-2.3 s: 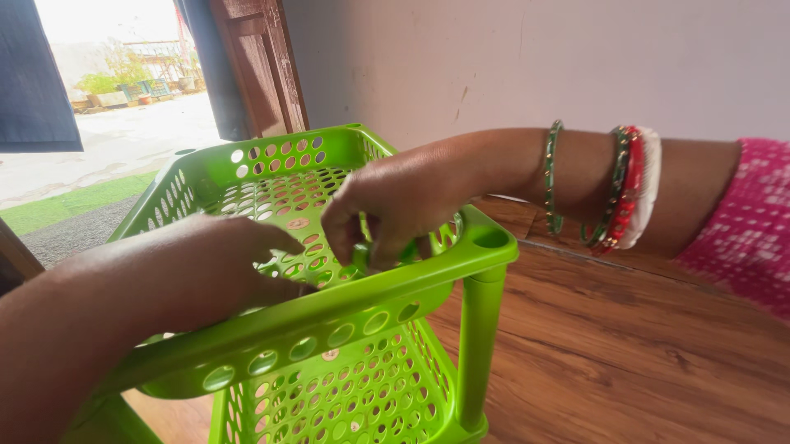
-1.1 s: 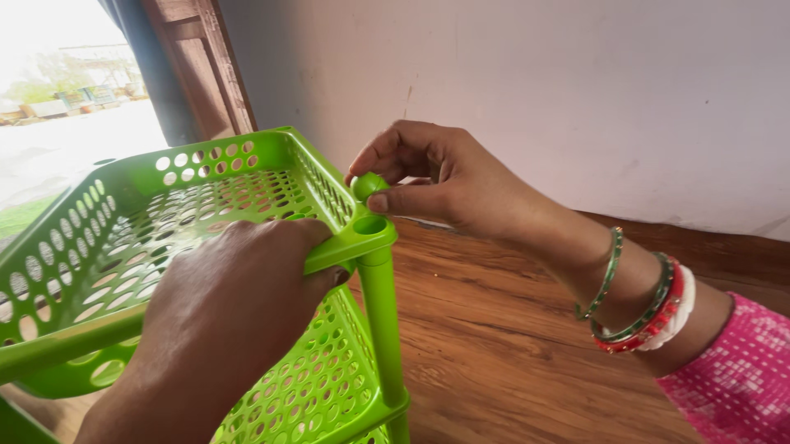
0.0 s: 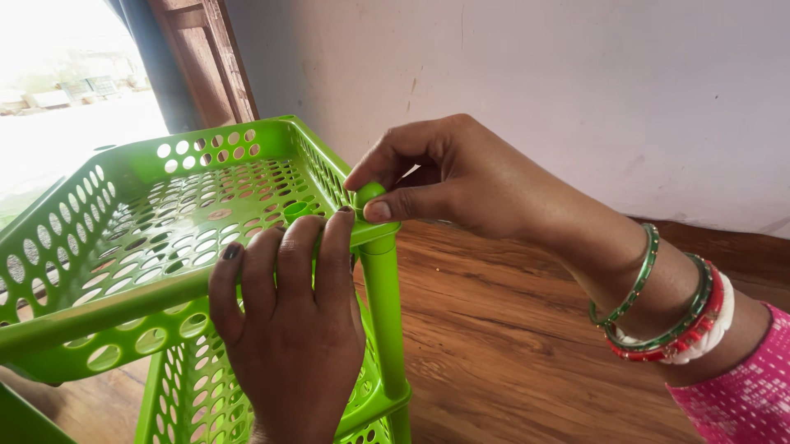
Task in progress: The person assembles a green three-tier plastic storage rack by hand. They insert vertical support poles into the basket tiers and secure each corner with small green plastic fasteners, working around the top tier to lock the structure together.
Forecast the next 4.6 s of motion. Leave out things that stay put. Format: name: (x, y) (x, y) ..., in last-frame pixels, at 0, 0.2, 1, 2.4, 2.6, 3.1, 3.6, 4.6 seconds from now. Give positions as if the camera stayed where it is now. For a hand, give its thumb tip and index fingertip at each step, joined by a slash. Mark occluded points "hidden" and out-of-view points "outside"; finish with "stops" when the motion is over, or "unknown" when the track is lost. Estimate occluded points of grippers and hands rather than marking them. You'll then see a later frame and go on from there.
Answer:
left hand: (337, 249)/(336, 215) (336, 250)/(335, 216) (334, 243)/(333, 212) (336, 246)/(324, 207) (335, 246)/(329, 210) (353, 245)/(317, 207) (349, 248)/(327, 216) (349, 240)/(328, 219)
right hand: (374, 212)/(357, 190) (363, 212)/(365, 187) (375, 218)/(339, 183) (371, 209)/(345, 201) (360, 207)/(349, 198) (372, 202)/(347, 196) (364, 209)/(383, 197) (371, 208)/(344, 191)

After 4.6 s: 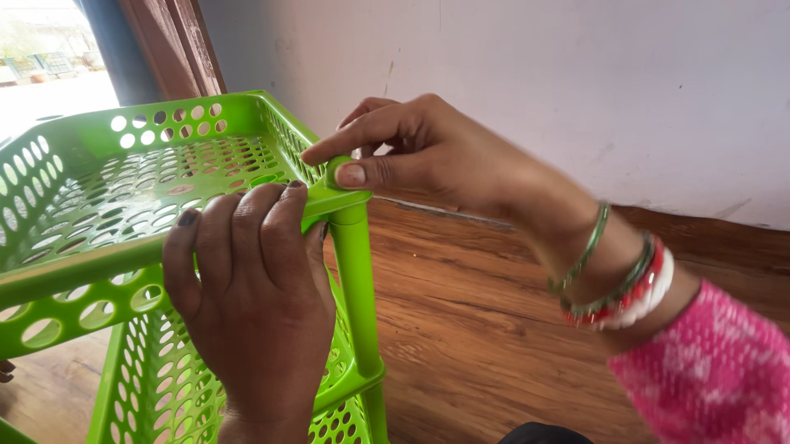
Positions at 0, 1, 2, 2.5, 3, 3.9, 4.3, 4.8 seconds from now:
small green plastic dome cap fastener: (341, 170) (340, 168) (340, 170) (332, 168) (326, 172) stops
left hand: (316, 216)/(291, 192) (316, 209)/(291, 197) (339, 209)/(293, 189) (365, 236)/(280, 200) (367, 247)/(272, 199) (360, 241)/(276, 196) (362, 237)/(277, 191) (355, 240)/(272, 197)
right hand: (337, 180)/(309, 163) (345, 155)/(343, 136) (346, 170)/(372, 146) (341, 163)/(330, 123) (327, 169)/(350, 139) (324, 180)/(329, 157) (339, 162)/(329, 132) (302, 180)/(347, 159)

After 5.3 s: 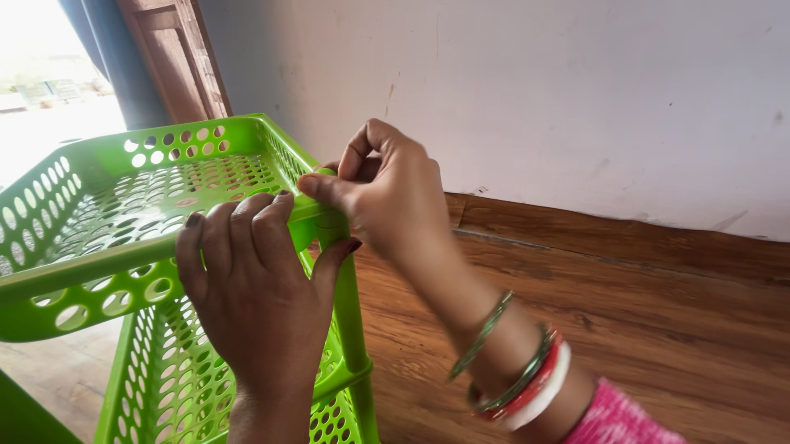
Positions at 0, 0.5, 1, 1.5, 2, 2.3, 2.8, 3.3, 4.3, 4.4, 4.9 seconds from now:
left hand: (351, 239)/(278, 203) (354, 247)/(279, 205) (326, 239)/(284, 208) (344, 196)/(308, 185) (332, 194)/(312, 181) (331, 188)/(310, 185) (342, 184)/(307, 183) (339, 182)/(332, 175) (347, 178)/(297, 189) (342, 178)/(291, 188) (361, 168)/(291, 187)
right hand: (311, 185)/(351, 184) (336, 175)/(325, 161) (341, 189)/(354, 170) (301, 238)/(336, 198) (305, 237)/(333, 210) (308, 242)/(330, 215) (307, 242)/(330, 218) (305, 234)/(330, 214) stops

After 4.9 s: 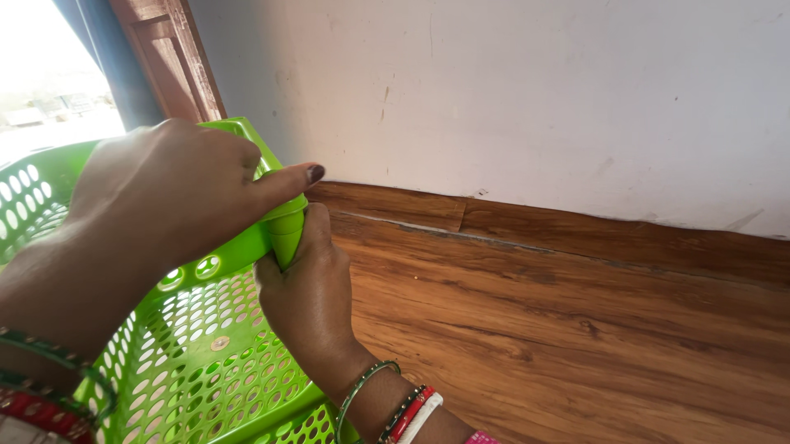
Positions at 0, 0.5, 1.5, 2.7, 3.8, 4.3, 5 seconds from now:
small green plastic dome cap fastener: hidden hidden (255, 185) (264, 182) (272, 179) (268, 181) (264, 181)
left hand: (315, 174)/(245, 196) (300, 168)/(250, 214) (250, 211)/(221, 240) (256, 219)/(204, 233) (260, 218)/(209, 232) (267, 211)/(213, 222) (263, 211)/(212, 214)
right hand: (263, 248)/(290, 224) (265, 246)/(291, 225) (268, 184)/(252, 168) (266, 181)/(269, 153) (255, 180)/(307, 162) (276, 172)/(274, 141) (270, 171)/(258, 143)

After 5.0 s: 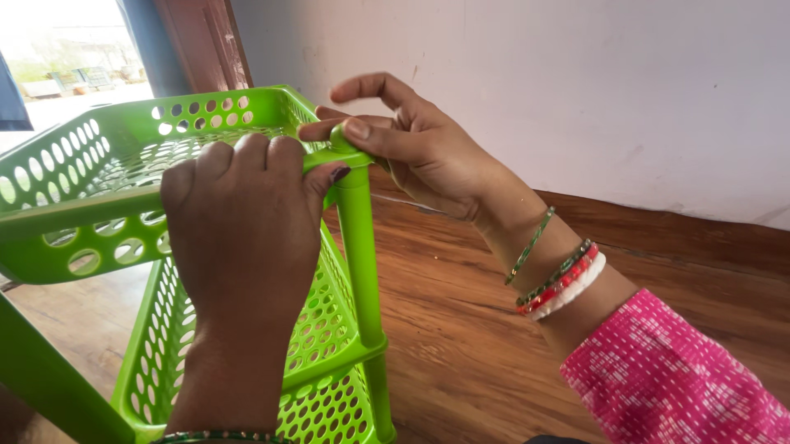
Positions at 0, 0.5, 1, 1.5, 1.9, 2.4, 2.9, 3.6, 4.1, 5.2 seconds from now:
left hand: (338, 167)/(290, 167) (335, 172)/(286, 178) (338, 168)/(291, 175) (334, 174)/(288, 181) (335, 168)/(286, 178) (332, 174)/(288, 178) (340, 172)/(290, 178) (336, 176)/(288, 174) (333, 175)/(289, 178) (350, 184)/(293, 170)
right hand: (355, 126)/(339, 100) (329, 134)/(382, 123) (353, 130)/(353, 108) (318, 147)/(356, 128) (340, 138)/(327, 136) (316, 144)/(345, 138) (314, 128)/(372, 142) (298, 144)/(353, 151) (326, 128)/(369, 147) (310, 143)/(366, 149)

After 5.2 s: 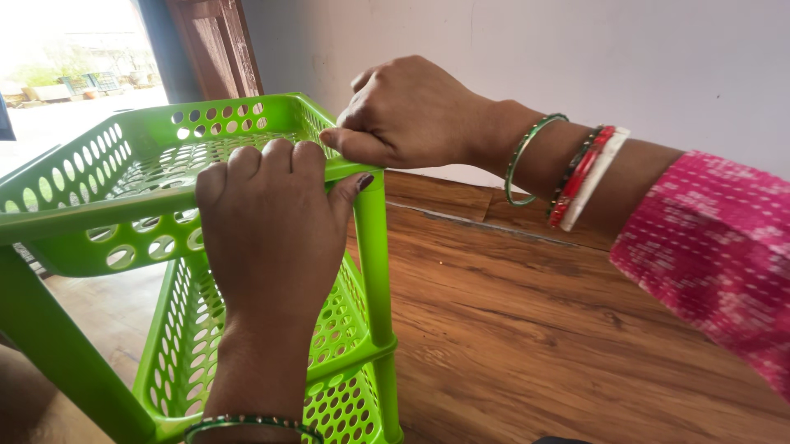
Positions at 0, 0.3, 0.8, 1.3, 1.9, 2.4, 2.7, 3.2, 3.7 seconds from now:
right hand: (326, 142)/(378, 149) (358, 139)/(386, 142) (330, 129)/(395, 139) (323, 145)/(385, 146) (351, 146)/(382, 158) (346, 128)/(384, 145) (337, 139)/(386, 151) (352, 140)/(381, 147) (341, 125)/(388, 139)

